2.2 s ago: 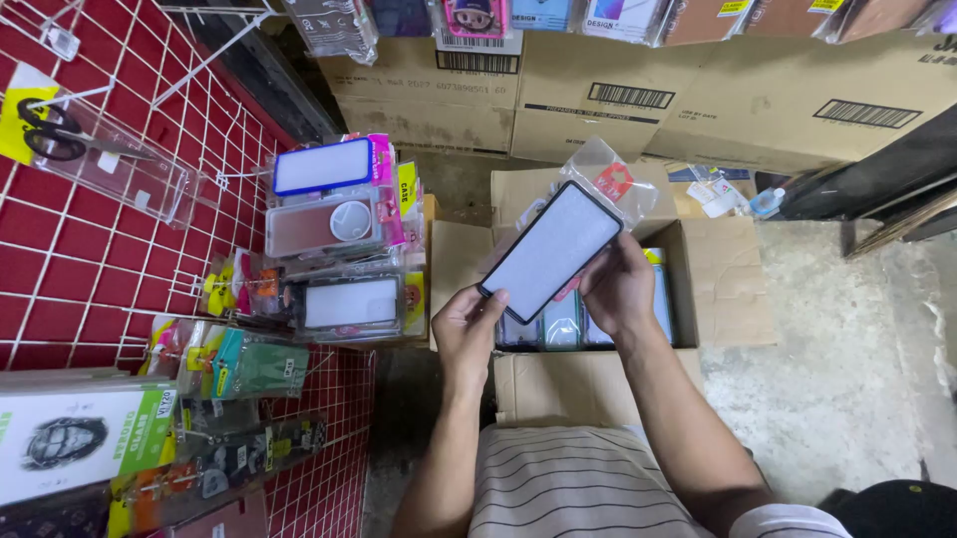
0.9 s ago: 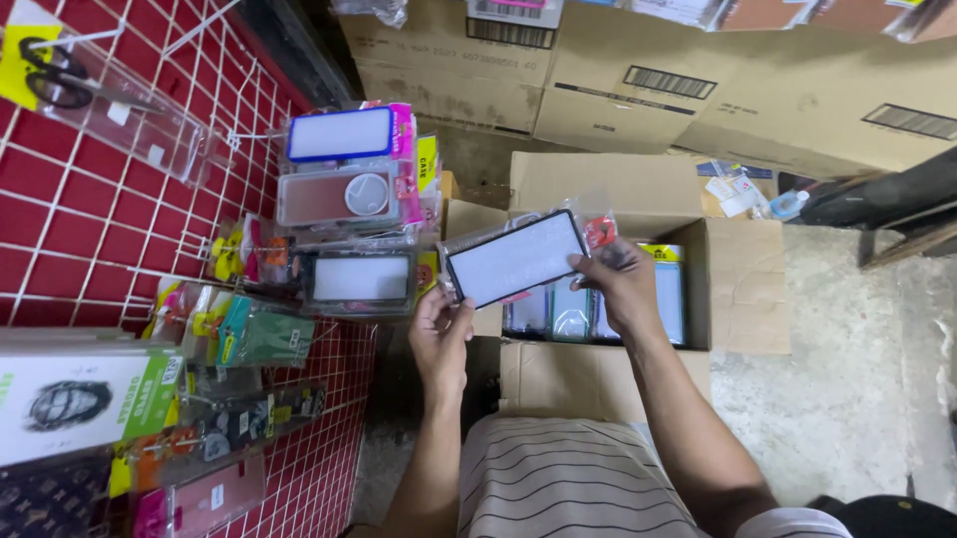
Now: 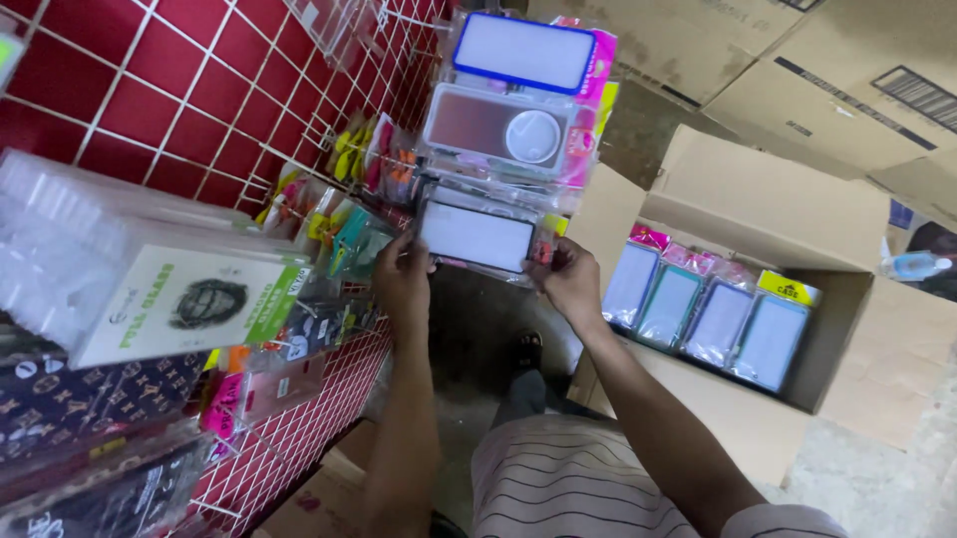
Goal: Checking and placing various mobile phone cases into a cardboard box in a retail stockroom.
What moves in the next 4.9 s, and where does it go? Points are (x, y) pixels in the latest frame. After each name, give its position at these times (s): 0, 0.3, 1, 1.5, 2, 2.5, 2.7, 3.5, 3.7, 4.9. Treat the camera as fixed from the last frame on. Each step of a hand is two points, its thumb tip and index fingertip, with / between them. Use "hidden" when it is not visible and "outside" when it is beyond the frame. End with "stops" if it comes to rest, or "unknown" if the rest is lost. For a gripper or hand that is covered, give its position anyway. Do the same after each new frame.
black-rimmed phone case in clear sleeve: (476, 236) (474, 229) (506, 216) stops
dark blue-rimmed phone case in clear sleeve: (719, 323) (719, 323) (719, 323) (719, 323) (718, 331) (714, 330) (716, 327) (810, 278) (813, 262) (803, 287)
left hand: (423, 243)/(413, 233) (428, 240)/(411, 228) (503, 271)/(495, 254) (696, 315)/(698, 287) (690, 337)/(687, 314) (698, 338)/(691, 325) (702, 329)/(694, 320) (769, 355)/(785, 346) (749, 374)/(776, 367) (711, 320)/(708, 309)
right hand: (525, 263)/(536, 262) (525, 257)/(535, 257) (603, 276)/(634, 237) (733, 334)/(767, 313) (738, 355)/(760, 333) (735, 352)/(757, 333) (744, 348)/(764, 332) (820, 300)/(805, 282) (843, 286)/(826, 276) (915, 337)/(895, 346)

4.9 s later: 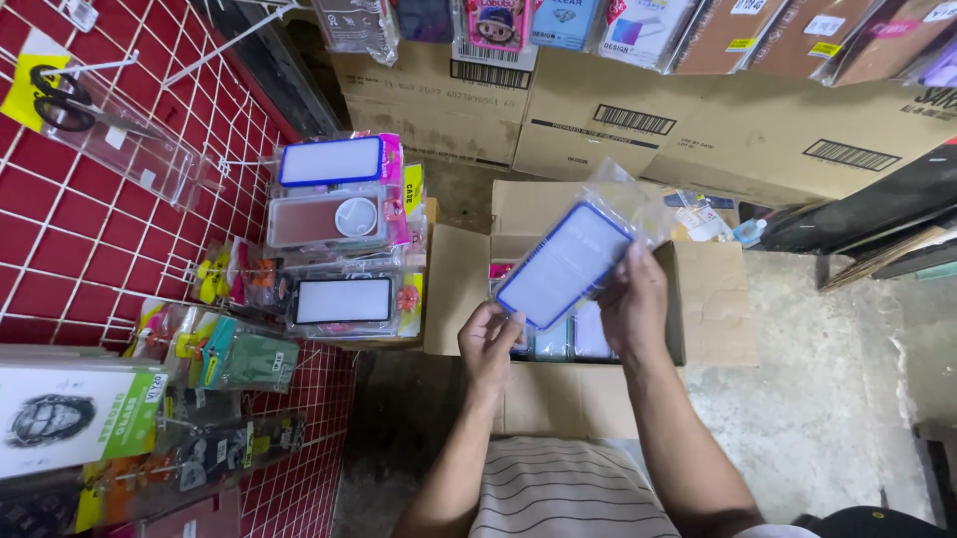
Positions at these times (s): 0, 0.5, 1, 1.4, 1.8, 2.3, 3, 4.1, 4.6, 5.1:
dark blue-rimmed phone case in clear sleeve: (564, 266) (543, 282) (508, 324) (503, 302) (523, 266) (538, 254) (520, 258) (352, 312) (345, 308) (345, 305)
left hand: (520, 316)/(515, 309) (502, 329)/(498, 322) (472, 359)/(466, 349) (467, 342)/(463, 330) (490, 308)/(486, 300) (505, 296)/(490, 282) (488, 314)/(485, 305) (307, 335)/(304, 330) (312, 334)/(299, 328) (318, 332)/(302, 326)
right hand: (639, 270)/(628, 280) (647, 222)/(609, 209) (628, 226)/(613, 218) (592, 244)/(569, 232) (594, 247)/(564, 243) (571, 256)/(558, 253) (565, 249)/(559, 247) (400, 315)/(408, 311) (395, 311)/(405, 308) (435, 303)/(446, 270)

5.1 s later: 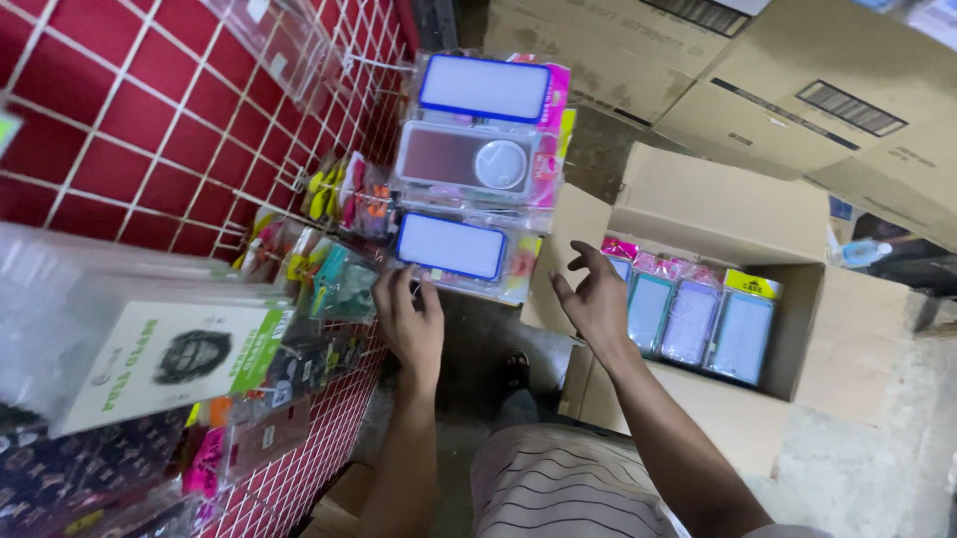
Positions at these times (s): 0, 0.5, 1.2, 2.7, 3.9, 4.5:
light blue phone case in yellow-topped sleeve: (740, 335) (740, 335) (735, 341) (864, 317) (811, 281) (807, 288)
left hand: (426, 277)/(412, 266) (646, 314)/(648, 290) (701, 364)/(696, 335) (814, 384)/(833, 370) (727, 343)/(719, 323) (701, 332)/(699, 325)
right hand: (554, 277)/(575, 243) (688, 322)/(711, 298) (726, 369)/(769, 347) (858, 329)/(849, 303) (831, 306)/(818, 281) (815, 321)/(819, 295)

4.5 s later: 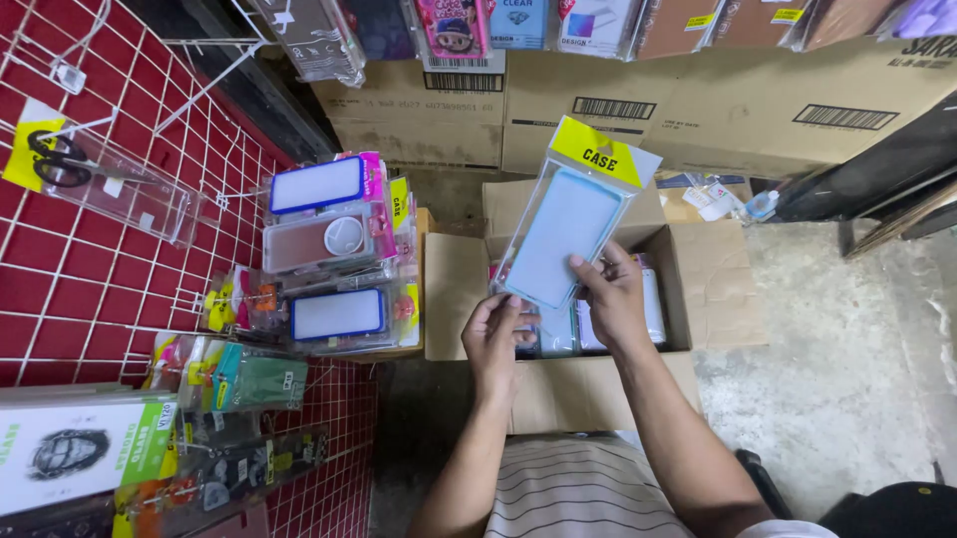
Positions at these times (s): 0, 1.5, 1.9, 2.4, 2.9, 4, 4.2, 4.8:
light blue phone case in yellow-topped sleeve: (562, 238) (515, 311) (504, 317) (537, 257) (537, 255) (353, 345) (345, 343) (346, 330)
left hand: (515, 300)/(517, 296) (481, 353)/(482, 347) (469, 353)/(472, 347) (501, 306)/(490, 295) (505, 315)/(476, 290) (305, 368)/(313, 366) (305, 367)/(305, 363) (319, 360)/(296, 354)
right hand: (574, 258)/(573, 239) (630, 207)/(609, 194) (614, 215)/(595, 199) (599, 237)/(569, 233) (580, 244)/(561, 242) (404, 341)/(412, 338) (393, 343)/(405, 342) (393, 341)/(409, 322)

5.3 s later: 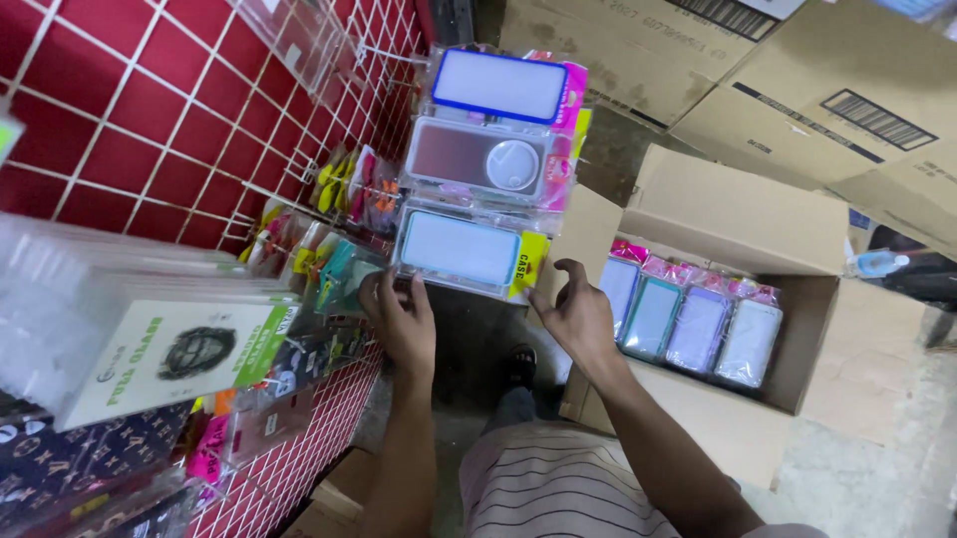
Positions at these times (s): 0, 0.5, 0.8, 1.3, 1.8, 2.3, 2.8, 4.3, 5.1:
purple phone case in clear sleeve: (697, 327) (697, 327) (697, 327) (700, 332) (703, 334) (699, 331) (795, 303) (770, 285) (704, 328)
left hand: (418, 277)/(394, 266) (635, 313)/(633, 286) (696, 325)/(687, 284) (682, 344)/(670, 316) (686, 344)/(672, 319) (689, 330)/(688, 318) (780, 379)/(796, 342) (681, 340)/(677, 319) (626, 362)/(625, 354)
right hand: (529, 292)/(562, 266) (672, 315)/(702, 292) (713, 339)/(743, 314) (711, 349)/(745, 323) (713, 349)/(746, 325) (723, 342)/(717, 337) (794, 322)/(784, 304) (786, 329)/(778, 314) (849, 302)/(833, 299)

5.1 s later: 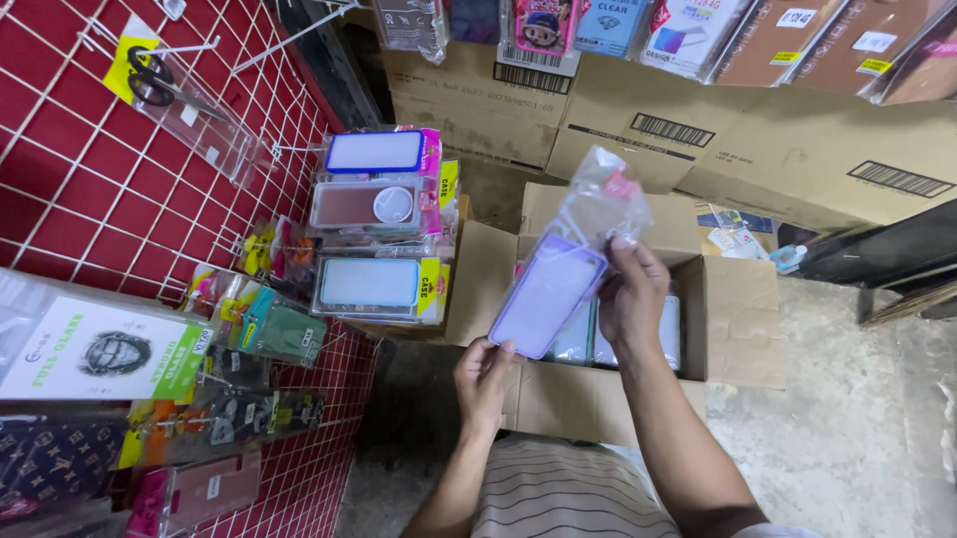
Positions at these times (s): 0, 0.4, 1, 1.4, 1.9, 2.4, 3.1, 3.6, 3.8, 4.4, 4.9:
purple phone case in clear sleeve: (547, 296) (533, 304) (513, 327) (546, 273) (567, 261) (506, 279) (369, 313) (368, 300) stops
left hand: (508, 346)/(509, 342) (497, 345)/(491, 330) (473, 360)/(469, 345) (506, 313)/(489, 295) (519, 299)/(478, 272) (466, 319)/(463, 304) (324, 333)/(317, 329) (323, 314)/(307, 310) (325, 313)/(304, 306) (531, 298)/(523, 274) (577, 345)/(566, 328)
right hand: (619, 242)/(610, 243) (586, 252)/(578, 240) (618, 239)/(603, 226) (616, 247)/(587, 255) (612, 250)/(589, 257) (563, 258)/(557, 235) (411, 324)/(426, 284) (410, 315)/(431, 275) (426, 314)/(450, 276) (566, 310)/(590, 277) (603, 345)/(621, 321)

